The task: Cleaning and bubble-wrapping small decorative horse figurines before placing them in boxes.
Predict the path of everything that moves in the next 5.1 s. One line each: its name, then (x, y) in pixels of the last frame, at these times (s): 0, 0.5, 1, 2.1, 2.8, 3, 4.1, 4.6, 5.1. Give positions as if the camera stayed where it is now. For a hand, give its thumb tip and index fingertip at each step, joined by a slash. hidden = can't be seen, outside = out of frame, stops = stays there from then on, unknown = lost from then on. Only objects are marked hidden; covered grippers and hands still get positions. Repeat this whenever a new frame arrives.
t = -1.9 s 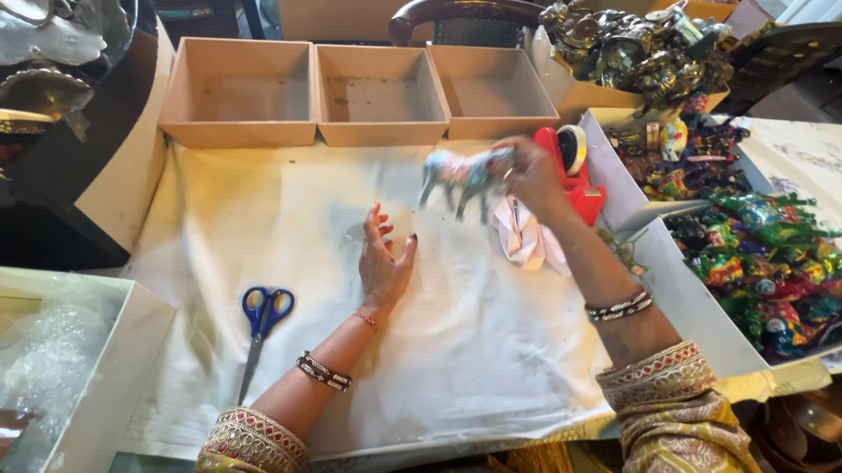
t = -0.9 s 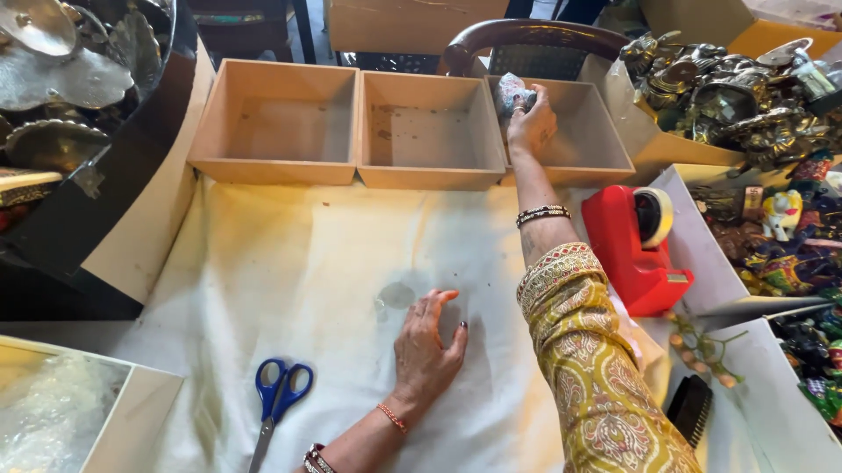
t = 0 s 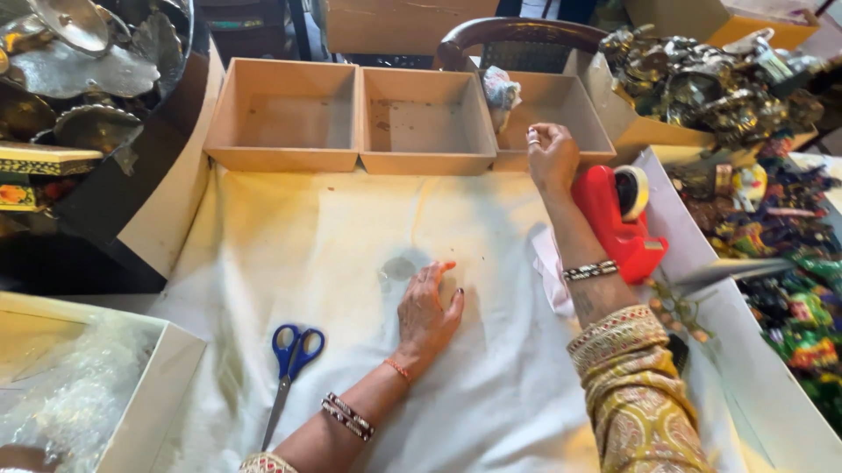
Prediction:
green painted horse figurine: (781, 231) (781, 231) (781, 231) (799, 229) (660, 146) (463, 229) (427, 299) (449, 283) (453, 276)
small white wiping cloth: (549, 273) (507, 244) (428, 273) (699, 211) (665, 179) (501, 224) (432, 229) (449, 234) (416, 265)
left hand: (458, 294)/(451, 264) (411, 257)/(407, 243) (408, 268)/(410, 247) (409, 268)/(411, 256) (409, 268)/(407, 241) (405, 263)/(377, 217) (433, 288)/(402, 222) (430, 284)/(426, 249) (429, 289)/(415, 257)
right hand: (530, 130)/(534, 130) (491, 240)/(487, 214) (419, 274)/(418, 236) (717, 190)/(734, 185) (669, 174)/(686, 146) (490, 207)/(496, 189) (438, 235)/(438, 213) (456, 227)/(444, 216) (432, 260)/(413, 243)

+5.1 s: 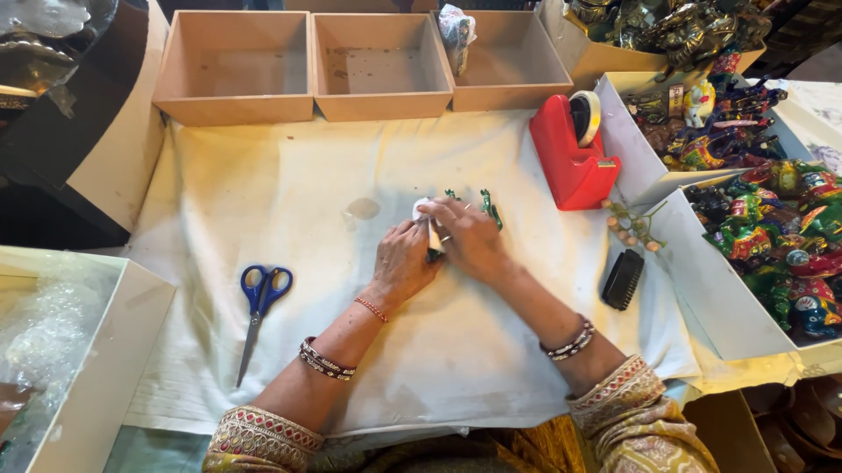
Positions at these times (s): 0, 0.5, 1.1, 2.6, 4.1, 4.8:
green painted horse figurine: (460, 221) (456, 225) (411, 214) (445, 222) (428, 223) (423, 203)
small white wiping cloth: (426, 217) (479, 189) (439, 189) (459, 182) (436, 194) (438, 184)
left hand: (443, 257)/(430, 223) (455, 249)/(439, 220) (407, 206)/(399, 207) (449, 245)/(438, 206) (443, 244)/(420, 195) (427, 231)/(414, 197)
right hand: (447, 224)/(427, 205) (493, 192)/(483, 179) (456, 205)/(440, 186) (476, 181)/(467, 178) (448, 209)/(432, 193) (445, 205)/(447, 181)

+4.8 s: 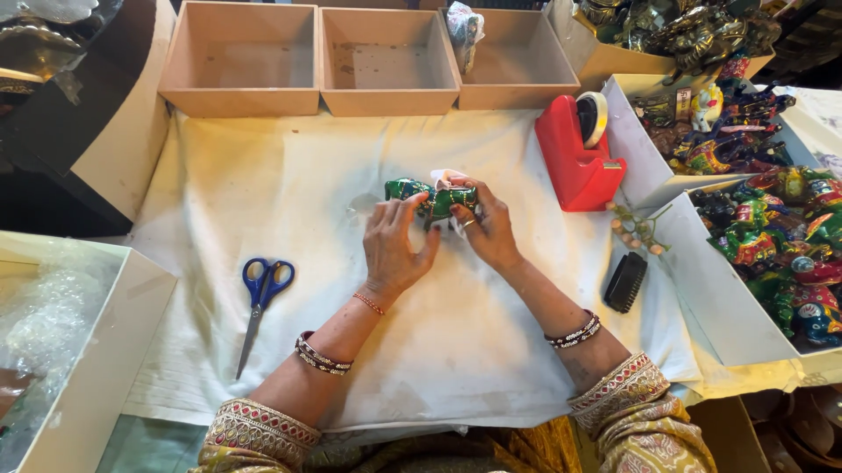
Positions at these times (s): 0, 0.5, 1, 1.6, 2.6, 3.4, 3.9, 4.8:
green painted horse figurine: (432, 200) (437, 207) (450, 217) (428, 199) (400, 194) (418, 210) (432, 203) (426, 223)
small white wiping cloth: (447, 181) (515, 152) (483, 172) (450, 237) (425, 199) (458, 230) (468, 191) (462, 200)
left hand: (435, 229)/(424, 194) (441, 223)/(416, 197) (458, 234)/(436, 207) (431, 210)/(410, 198) (402, 195)/(393, 187) (400, 209)/(413, 199) (423, 206)/(425, 196) (413, 200)/(429, 193)
right hand: (454, 203)/(456, 178) (508, 170)/(516, 156) (477, 185)/(479, 178) (459, 211)/(452, 192) (429, 231)/(429, 190) (447, 208)/(431, 214) (462, 190)/(466, 199) (455, 199)/(447, 207)

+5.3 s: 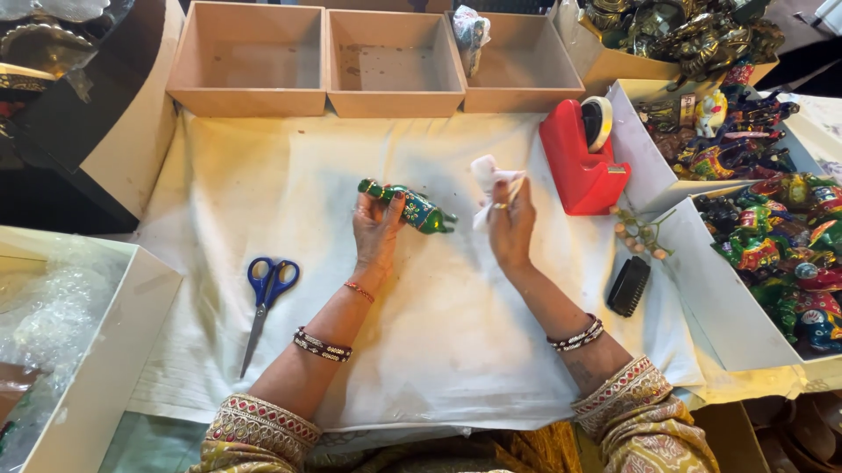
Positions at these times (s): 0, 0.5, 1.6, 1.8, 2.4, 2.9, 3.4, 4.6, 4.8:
green painted horse figurine: (413, 209) (424, 197) (450, 221) (434, 211) (435, 203) (429, 199) (419, 191) (414, 187) (429, 193)
small white wiping cloth: (492, 181) (456, 184) (479, 228) (482, 223) (472, 186) (465, 205) (479, 209) (477, 212) (485, 182)
left hand: (400, 195)/(392, 183) (416, 205)/(406, 192) (451, 232)/(449, 213) (422, 209)/(428, 202) (434, 222)/(428, 191) (416, 205)/(419, 189) (402, 198)/(408, 184) (391, 193)/(401, 177) (411, 200)/(419, 183)
right hand: (494, 183)/(490, 181) (457, 212)/(454, 180) (486, 181)/(470, 206) (477, 189)/(482, 207) (465, 214)/(465, 185) (453, 206)/(457, 198) (464, 197)/(463, 211) (488, 184)/(471, 195) (492, 189)/(497, 172)

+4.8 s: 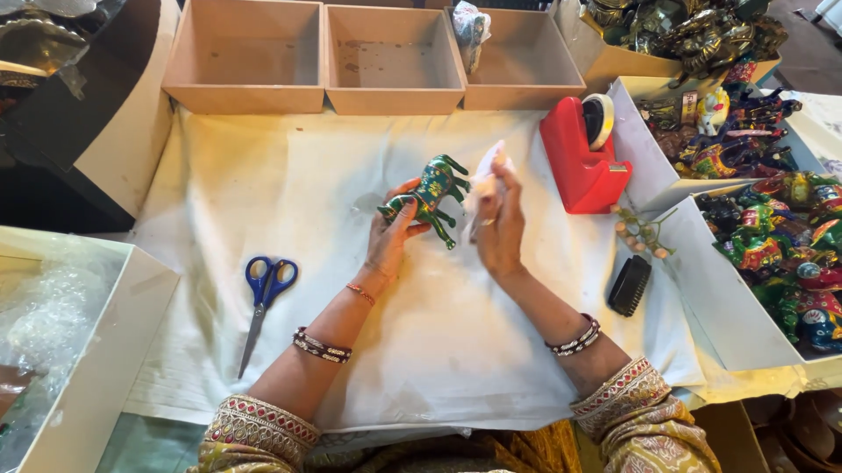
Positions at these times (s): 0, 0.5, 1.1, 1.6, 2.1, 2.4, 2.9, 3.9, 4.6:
green painted horse figurine: (429, 192) (430, 190) (427, 198) (446, 228) (463, 234) (442, 219) (426, 204) (436, 201) (411, 185)
small white wiping cloth: (485, 181) (456, 190) (471, 200) (473, 189) (494, 210) (472, 221) (472, 188) (471, 176) (475, 183)
left hand: (411, 199)/(418, 182) (438, 224)/(427, 178) (426, 210)/(418, 190) (458, 245)/(448, 213) (463, 256)/(452, 220) (450, 231)/(435, 210) (431, 212)/(419, 199) (436, 213)/(430, 194) (384, 192)/(400, 185)
right hand: (492, 188)/(498, 171) (468, 219)/(455, 187) (459, 202)/(454, 202) (475, 200)/(476, 188) (513, 185)/(497, 178) (501, 185)/(479, 181) (471, 201)/(470, 189) (471, 201)/(469, 183) (478, 195)/(478, 187)

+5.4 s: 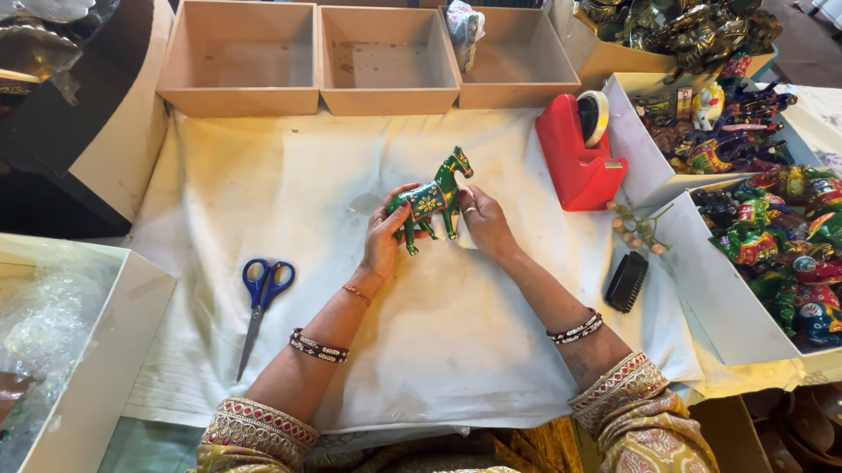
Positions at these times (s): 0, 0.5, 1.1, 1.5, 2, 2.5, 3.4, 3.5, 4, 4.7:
green painted horse figurine: (426, 198) (420, 193) (419, 185) (429, 193) (412, 237) (409, 219) (443, 207) (439, 215) (444, 219) (437, 221)
small white wiping cloth: (463, 200) (445, 208) (478, 181) (461, 186) (443, 224) (451, 188) (474, 175) (471, 174) (465, 197) (457, 192)
left hand: (406, 201)/(417, 185) (410, 200)/(412, 182) (412, 202)/(404, 183) (424, 210)/(417, 188) (398, 193)/(429, 183) (380, 189)/(403, 178) (449, 231)/(432, 194) (452, 234)/(437, 196) (454, 239)/(449, 206) (453, 245)/(445, 207)
right hand: (461, 191)/(446, 196) (451, 218)/(447, 202) (481, 189)/(479, 172) (454, 211)/(457, 174) (440, 217)/(429, 208) (459, 207)/(458, 188) (469, 194)/(470, 177) (467, 200)/(471, 182) (476, 186)/(475, 192) (461, 194)/(460, 191)

